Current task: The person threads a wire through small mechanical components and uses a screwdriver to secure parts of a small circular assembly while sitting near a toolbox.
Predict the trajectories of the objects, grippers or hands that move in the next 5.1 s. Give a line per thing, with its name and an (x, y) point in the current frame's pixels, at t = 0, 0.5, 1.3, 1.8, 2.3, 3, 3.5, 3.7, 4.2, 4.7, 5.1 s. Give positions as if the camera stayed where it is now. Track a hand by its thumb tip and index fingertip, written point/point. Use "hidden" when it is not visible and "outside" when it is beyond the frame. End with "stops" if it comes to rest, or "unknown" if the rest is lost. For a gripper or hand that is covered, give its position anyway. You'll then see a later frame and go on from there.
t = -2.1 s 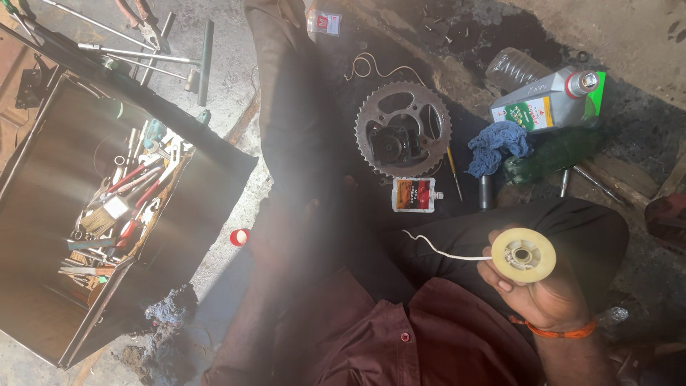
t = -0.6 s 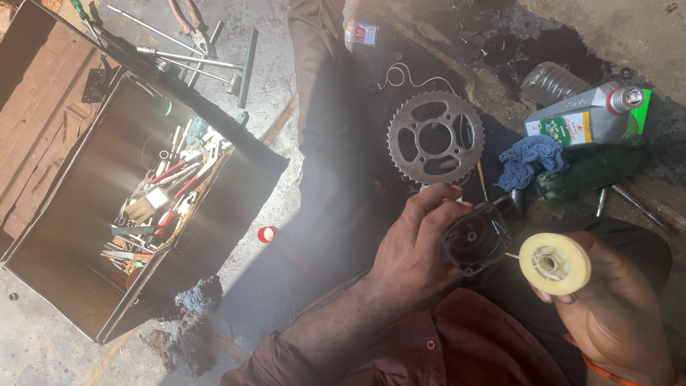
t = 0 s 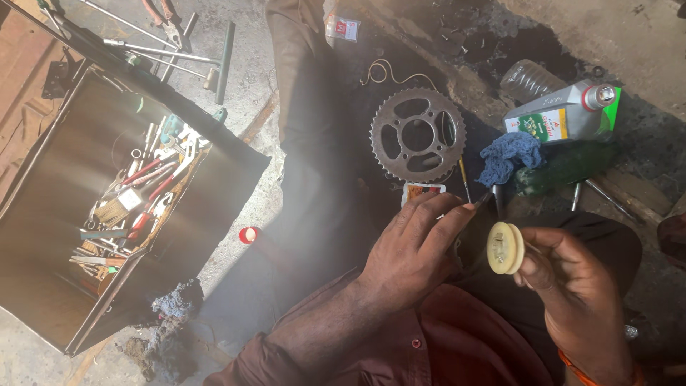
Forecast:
cream plastic pulley: (505, 248) (507, 241) (470, 262) (465, 266) (456, 265) (460, 256) (461, 260) (461, 256) (455, 257) (464, 238) (458, 239)
black plastic starter housing: (469, 238) (479, 244) (462, 260) (455, 259) (434, 269) (437, 265) (437, 268) (442, 262) (435, 264) (454, 239) (454, 236)
white pull cord: hidden hidden hidden (468, 258) (435, 290) (444, 281) (453, 284) (451, 282) (441, 286) (488, 221) (487, 220)
left hand: (451, 257)/(467, 207) (475, 245)/(492, 215) (473, 274)/(483, 230) (463, 304)/(497, 229) (459, 223)/(462, 280) (460, 215)/(466, 268) (459, 222)/(469, 273) (459, 218)/(473, 259) (449, 226)/(457, 248) (444, 224)/(477, 213) (428, 222)/(469, 204)
right hand: (526, 258)/(513, 239) (495, 246)/(490, 237) (477, 268)/(484, 250) (473, 289)/(473, 257) (479, 291)/(462, 259) (471, 282)/(471, 249) (470, 283)/(471, 251) (471, 280)/(472, 247) (474, 281)/(465, 247) (463, 261)/(480, 240) (455, 256)/(473, 239)

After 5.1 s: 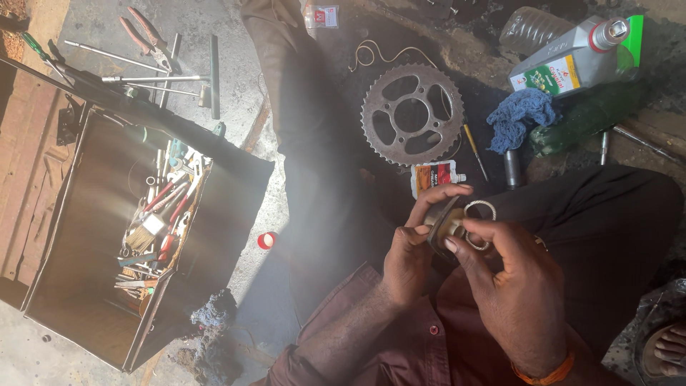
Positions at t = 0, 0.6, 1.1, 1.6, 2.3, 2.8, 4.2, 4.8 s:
cream plastic pulley: (451, 227) (444, 244) (452, 238) (461, 235) (462, 232) (452, 240) (446, 243) (450, 225)
black plastic starter housing: (444, 226) (441, 253) (446, 244) (453, 233) (455, 231) (449, 243) (445, 233) (446, 222)
white pull cord: (480, 204) (462, 279) (482, 227) (485, 236) (486, 235) (475, 218) (461, 238) (494, 246)
left hand: (410, 216)/(459, 189) (432, 225)/(472, 223) (429, 219)/(474, 208) (410, 216)/(474, 195) (422, 213)/(474, 194) (420, 207)/(472, 202) (432, 218)/(455, 240) (428, 218)/(465, 187)
right hand: (450, 246)/(468, 226) (463, 267)/(449, 240) (461, 265)/(475, 230) (455, 252)/(484, 228) (462, 249)/(483, 227) (463, 262)/(453, 233) (459, 263)/(453, 243) (450, 244)/(463, 224)

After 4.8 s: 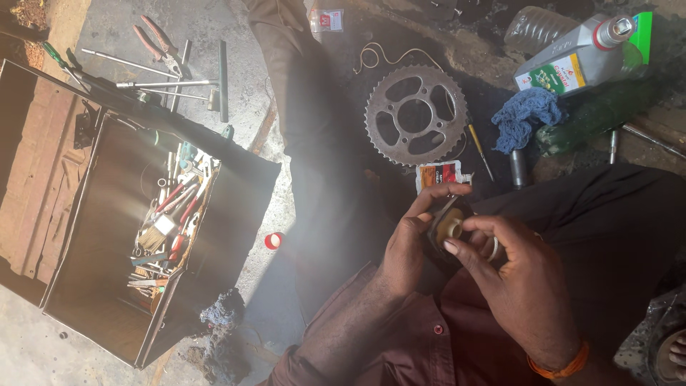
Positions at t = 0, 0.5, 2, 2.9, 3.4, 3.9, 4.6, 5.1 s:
cream plastic pulley: (450, 227) (439, 236) (536, 225) (480, 232) (479, 234) (479, 236) (495, 233) (512, 222)
black plastic starter housing: (446, 225) (436, 236) (441, 229) (451, 230) (453, 230) (452, 231) (448, 236) (432, 237)
white pull cord: (494, 249) (445, 264) (488, 212) (459, 205) (460, 203) (459, 208) (478, 228) (493, 244)
left hand: (427, 221)/(465, 189) (408, 206)/(460, 208) (435, 251)/(451, 182) (445, 246)/(443, 191) (447, 246)/(442, 199) (453, 248)/(442, 204) (455, 253)/(445, 202) (393, 208)/(417, 203)
right hand: (451, 246)/(464, 226) (446, 254)/(452, 238) (562, 234)/(529, 213) (453, 236)/(465, 214) (456, 231)/(467, 211) (455, 234)/(465, 216) (463, 236)/(467, 219) (553, 201)/(494, 197)

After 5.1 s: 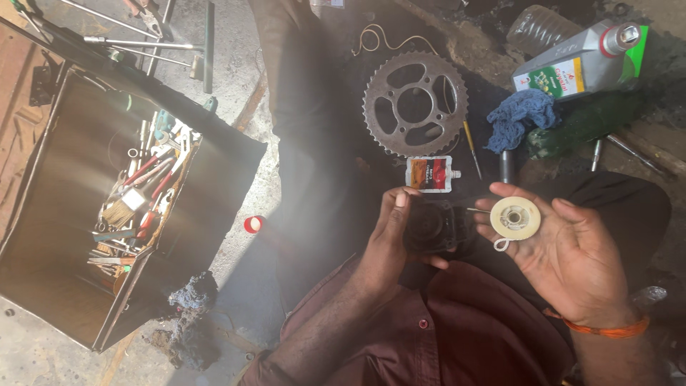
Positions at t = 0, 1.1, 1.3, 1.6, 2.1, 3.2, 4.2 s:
cream plastic pulley: (516, 218) (491, 229) (469, 224) (451, 221) (453, 226) (453, 226) (440, 236)
black plastic starter housing: (435, 228) (442, 224) (443, 224) (443, 221) (443, 220) (448, 216) (438, 231)
white pull cord: (495, 238) (522, 246) (505, 243) (490, 238) (496, 243) (493, 246) (481, 205)
left hand: (399, 196)/(421, 193) (416, 195)/(443, 184) (422, 197)/(449, 184) (422, 197)/(446, 182) (424, 199)/(448, 183) (435, 205)/(450, 180) (421, 196)/(452, 188)
right hand: (561, 199)/(498, 192) (497, 256)/(498, 212) (469, 254)/(483, 209) (449, 254)/(460, 211) (462, 243)/(467, 218) (458, 241)/(465, 221) (445, 255)/(452, 221)

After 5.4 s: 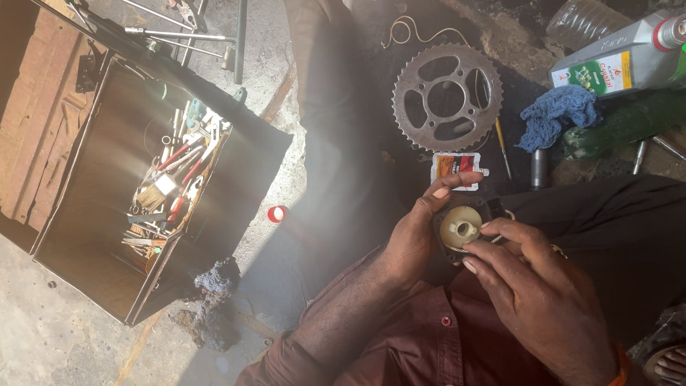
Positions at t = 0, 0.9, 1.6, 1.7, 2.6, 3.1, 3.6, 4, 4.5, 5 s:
cream plastic pulley: (461, 228) (468, 227) (470, 239) (468, 240) (458, 268) (465, 254) (465, 244) (470, 244) (465, 241) (464, 233)
black plastic starter housing: (463, 228) (469, 222) (471, 227) (471, 228) (455, 273) (464, 259) (468, 245) (475, 245) (470, 241) (469, 231)
white pull cord: (495, 238) hidden (502, 259) (501, 260) (447, 216) (495, 218) (481, 255) (486, 260) (488, 248) (500, 242)
left hand: (443, 191)/(476, 178) (441, 224)/(479, 183) (447, 216)/(484, 185) (451, 227)/(486, 187) (464, 235)/(491, 249) (459, 219)/(489, 227) (465, 208)/(481, 220) (479, 236)/(474, 224) (472, 236)/(461, 221) (470, 229)/(456, 215)
right hand: (469, 272)/(474, 247) (480, 254)/(492, 239) (470, 259)/(482, 227) (472, 260)/(480, 230) (489, 286)/(455, 270) (485, 273)/(489, 253) (492, 275)/(490, 243) (517, 280)/(506, 248) (504, 267)/(510, 238) (488, 253)/(501, 235)

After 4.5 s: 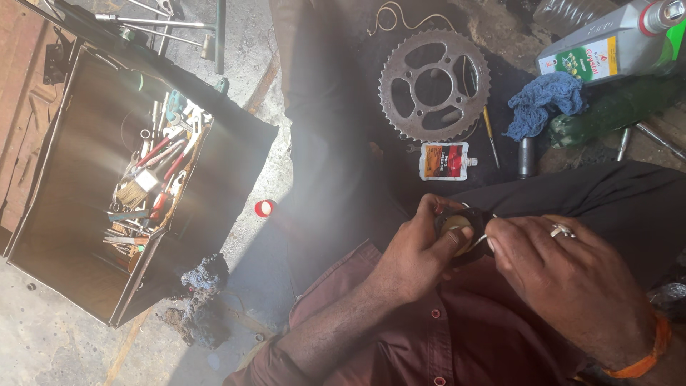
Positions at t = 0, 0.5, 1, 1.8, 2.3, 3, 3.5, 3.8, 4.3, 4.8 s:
cream plastic pulley: (457, 233) (456, 224) (459, 233) (470, 236) (470, 237) (470, 239) (477, 238) (475, 234) (469, 230) (471, 248)
black plastic starter housing: (462, 233) (461, 222) (463, 232) (468, 223) (470, 222) (471, 233) (475, 232) (477, 228) (475, 226) (475, 246)
white pull cord: (480, 239) (492, 233) (487, 241) (481, 255) (484, 241) (485, 233) (494, 237) (493, 240) (516, 220) (530, 206)
left hand: (464, 227)/(452, 212) (462, 220)/(448, 206) (466, 234)/(447, 216) (474, 237)/(450, 197) (473, 237)/(453, 204) (475, 244)/(467, 205) (487, 256)/(470, 201) (483, 250)/(468, 197) (476, 247)/(457, 185) (475, 270)/(481, 203)
right hand: (496, 258)/(502, 228) (480, 244)/(493, 225) (490, 240)/(489, 222) (496, 246)/(472, 233) (490, 252)/(478, 223) (489, 255)/(487, 231) (498, 252)/(498, 236) (494, 256)/(498, 243) (505, 267)/(499, 244) (534, 289)/(502, 267)

